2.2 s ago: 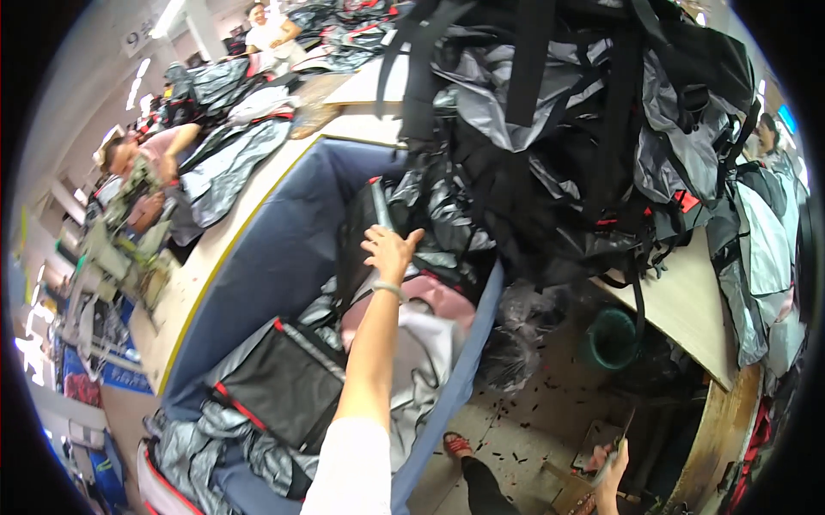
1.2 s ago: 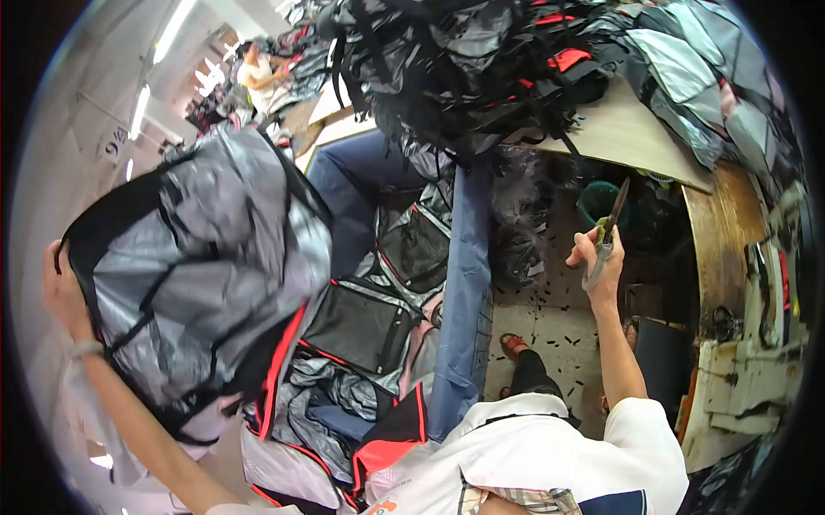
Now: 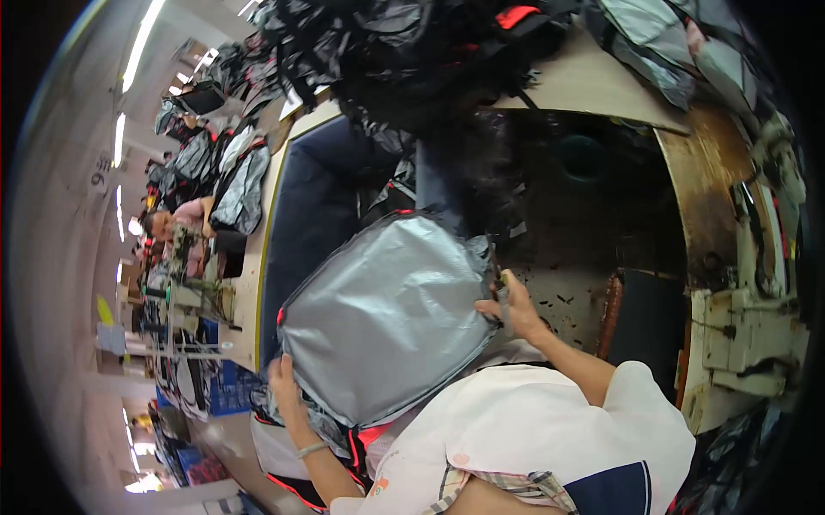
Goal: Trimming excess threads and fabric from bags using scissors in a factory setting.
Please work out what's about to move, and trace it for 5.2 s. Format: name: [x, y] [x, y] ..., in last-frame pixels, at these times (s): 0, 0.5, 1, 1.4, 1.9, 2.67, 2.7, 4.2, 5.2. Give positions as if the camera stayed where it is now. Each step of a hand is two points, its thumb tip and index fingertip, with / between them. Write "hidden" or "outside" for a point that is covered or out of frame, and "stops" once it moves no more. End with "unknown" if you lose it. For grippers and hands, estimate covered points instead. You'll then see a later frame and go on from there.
large metal scissors: [499, 283] [553, 295] [557, 218] [543, 272] [535, 251] [529, 222] [530, 221] [438, 124] [406, 122]
silver-lined black and pink bag: [384, 319] [371, 289] [422, 250] [414, 243] [411, 242] [417, 226] [419, 225] [409, 183] [400, 196]
left hand: [288, 352]/[279, 352] [226, 235]/[226, 219] [296, 187]/[296, 170] [289, 185]/[289, 168] [288, 183]/[289, 166] [302, 169]/[306, 154] [304, 167]/[308, 153] [370, 136]/[375, 143] [366, 153]/[372, 142]
right hand: [481, 307]/[498, 288] [521, 315]/[542, 309] [547, 224]/[559, 218] [533, 286]/[549, 275] [529, 261]/[543, 258] [531, 231]/[540, 226] [531, 230]/[540, 226] [449, 132]/[447, 116] [422, 123]/[413, 111]

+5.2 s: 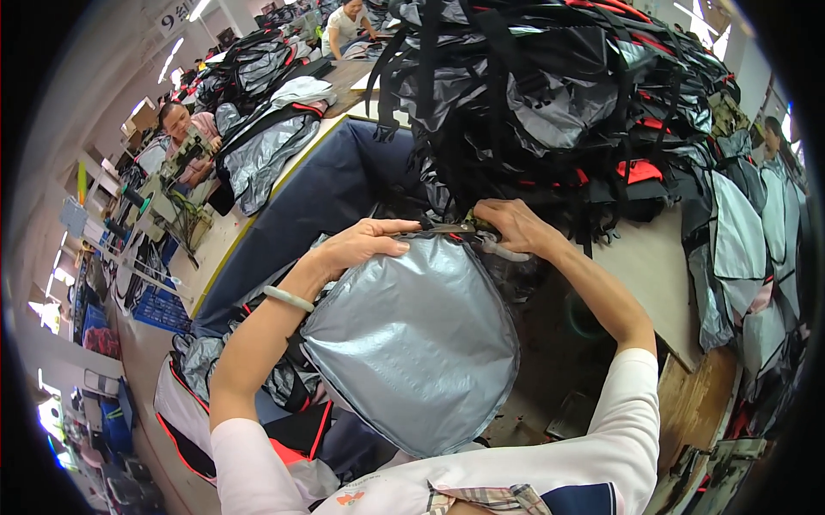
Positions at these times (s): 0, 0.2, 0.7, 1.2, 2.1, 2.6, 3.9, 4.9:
large metal scissors: [469, 228] [468, 226] [476, 231] [617, 326] [458, 366] [488, 346] [529, 386] [486, 264]
silver-lined black and pink bag: [412, 341] [414, 343] [417, 337] [284, 332] [360, 311] [364, 318] [360, 322] [394, 334]
left hand: [407, 249]/[421, 230] [404, 252]/[418, 232] [398, 253]/[409, 245] [143, 282]/[147, 307] [438, 474]/[436, 456] [434, 413]/[429, 395] [375, 259]/[378, 238] [391, 269]/[391, 257]
right hand: [484, 242]/[485, 220] [483, 241]/[484, 219] [487, 245]/[495, 227] [610, 323]/[621, 333] [428, 375]/[458, 364] [465, 357]/[486, 352] [522, 398]/[537, 389] [494, 284]/[508, 257]

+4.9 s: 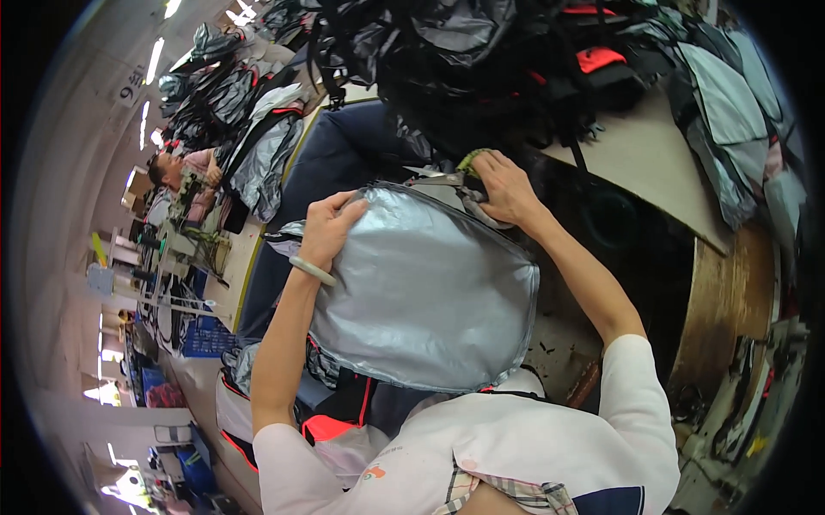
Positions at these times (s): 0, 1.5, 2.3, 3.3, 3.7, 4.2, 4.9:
large metal scissors: [459, 179] hidden outside [527, 242] [597, 289] [630, 313] [572, 278]
silver-lined black and pink bag: [423, 290] [353, 240] outside outside outside hidden hidden
silver-lined black and pink bag: hidden hidden hidden [340, 303] [340, 303] [345, 304] [267, 291]
left hand: [365, 204]/[366, 196] [170, 401]/[174, 400] outside [328, 379]/[316, 375] [304, 317]/[296, 317] [315, 290]/[315, 291] [224, 309]/[221, 313]
right hand: [474, 196]/[477, 166] [412, 328]/[406, 306] outside [514, 264]/[528, 261] [586, 292]/[592, 293] [625, 315]/[632, 319] [558, 289]/[568, 288]

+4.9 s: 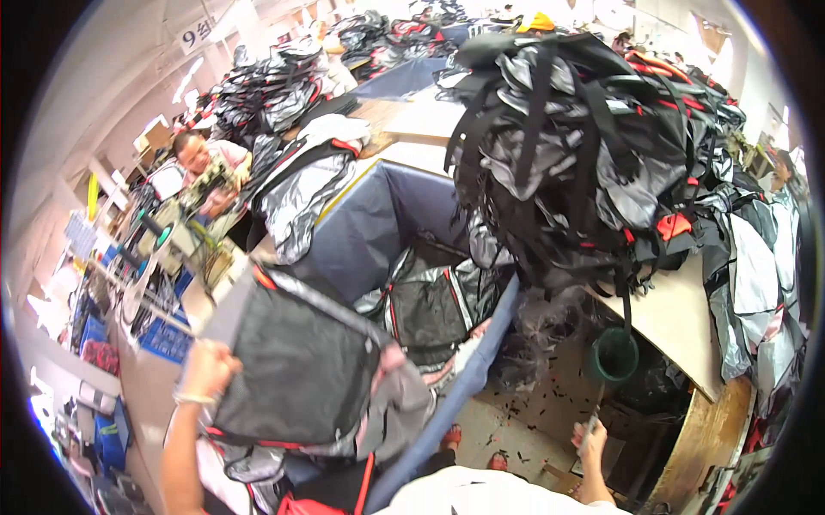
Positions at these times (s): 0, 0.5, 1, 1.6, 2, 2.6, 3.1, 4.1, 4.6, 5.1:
large metal scissors: [593, 418] [594, 437] [603, 437] [634, 423] [597, 470] [554, 485] [570, 462] [577, 446] [580, 436] [617, 400]
silver-lined black and pink bag: [303, 373] [482, 491] [540, 410] [545, 438] [598, 483] [587, 483] [576, 476] [557, 440] [546, 435] [546, 413]
left hand: [232, 365]/[225, 367] [534, 382]/[500, 395] [571, 276]/[562, 222] [569, 402]/[575, 330] [536, 387]/[539, 333] [513, 381]/[516, 323] [501, 348]/[520, 300] [510, 285]/[505, 267] [509, 269]/[497, 262] [531, 279]/[529, 279]
right hand: [578, 426]/[586, 425] [556, 473]/[580, 439] [585, 448]/[594, 447] [613, 428]/[622, 427] [582, 474]/[597, 466] [539, 492]/[551, 485] [561, 467]/[570, 464] [569, 452]/[578, 452] [574, 445]/[582, 443] [609, 409]/[621, 396]

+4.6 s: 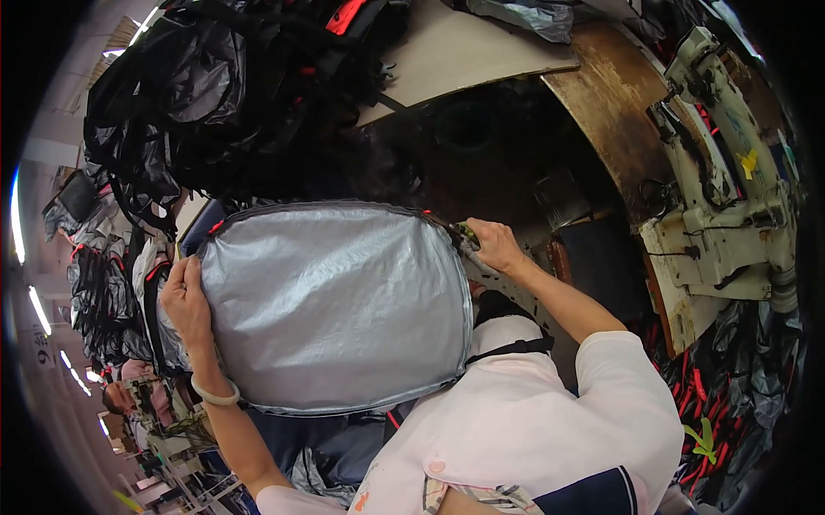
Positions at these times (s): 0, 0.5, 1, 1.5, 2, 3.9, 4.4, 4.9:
large metal scissors: [459, 232] [435, 177] [292, 167] [296, 167] [283, 174] [275, 280] [324, 267] [402, 220]
silver-lined black and pink bag: [335, 309] [331, 290] [314, 292] [314, 291] [312, 293] [329, 450] [311, 409] [333, 357]
left hand: [191, 261]/[192, 261] [215, 238]/[222, 235] [223, 241]/[228, 232] [227, 240]/[229, 230] [231, 245]/[229, 231] [449, 408]/[434, 397] [415, 339]/[407, 334] [225, 350]/[218, 353]
right hand: [461, 245]/[471, 233] [437, 191]/[434, 170] [317, 169]/[301, 146] [315, 172]/[312, 150] [295, 174]/[292, 157] [292, 319]/[298, 302] [354, 302]/[339, 278] [408, 241]/[410, 226]

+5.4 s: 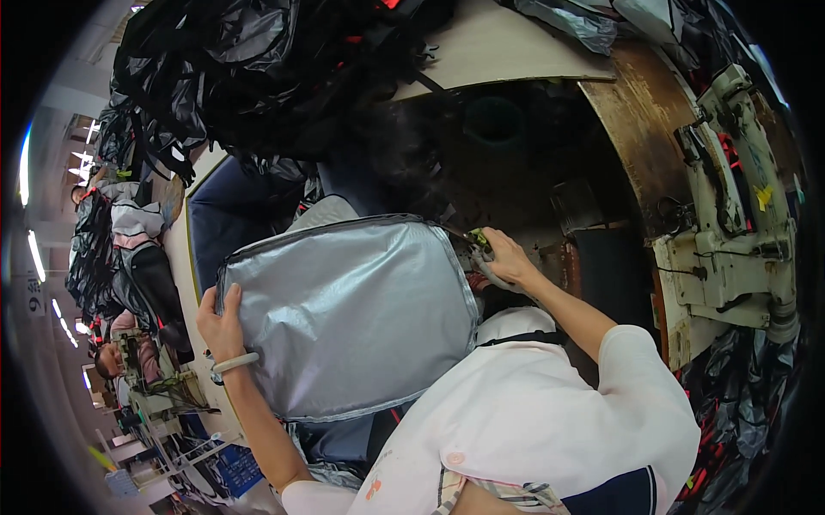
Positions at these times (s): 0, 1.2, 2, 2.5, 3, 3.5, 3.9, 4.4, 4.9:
large metal scissors: [473, 241] [269, 219] [254, 335] [256, 426] outside [451, 316] [476, 228] [513, 214] [352, 206]
silver-lined black and pink bag: [348, 318] [369, 300] [343, 303] outside outside outside outside hidden hidden
silver-lined black and pink bag: hidden hidden hidden hidden hidden [319, 253] [319, 253] [319, 253] [296, 267]
right hand: [481, 258]/[483, 236] [295, 212]/[275, 195] [410, 209]/[397, 192] [294, 460]/[265, 459] outside [440, 335]/[453, 324] [462, 236]/[482, 241] [503, 227]/[511, 216] [349, 224]/[358, 220]

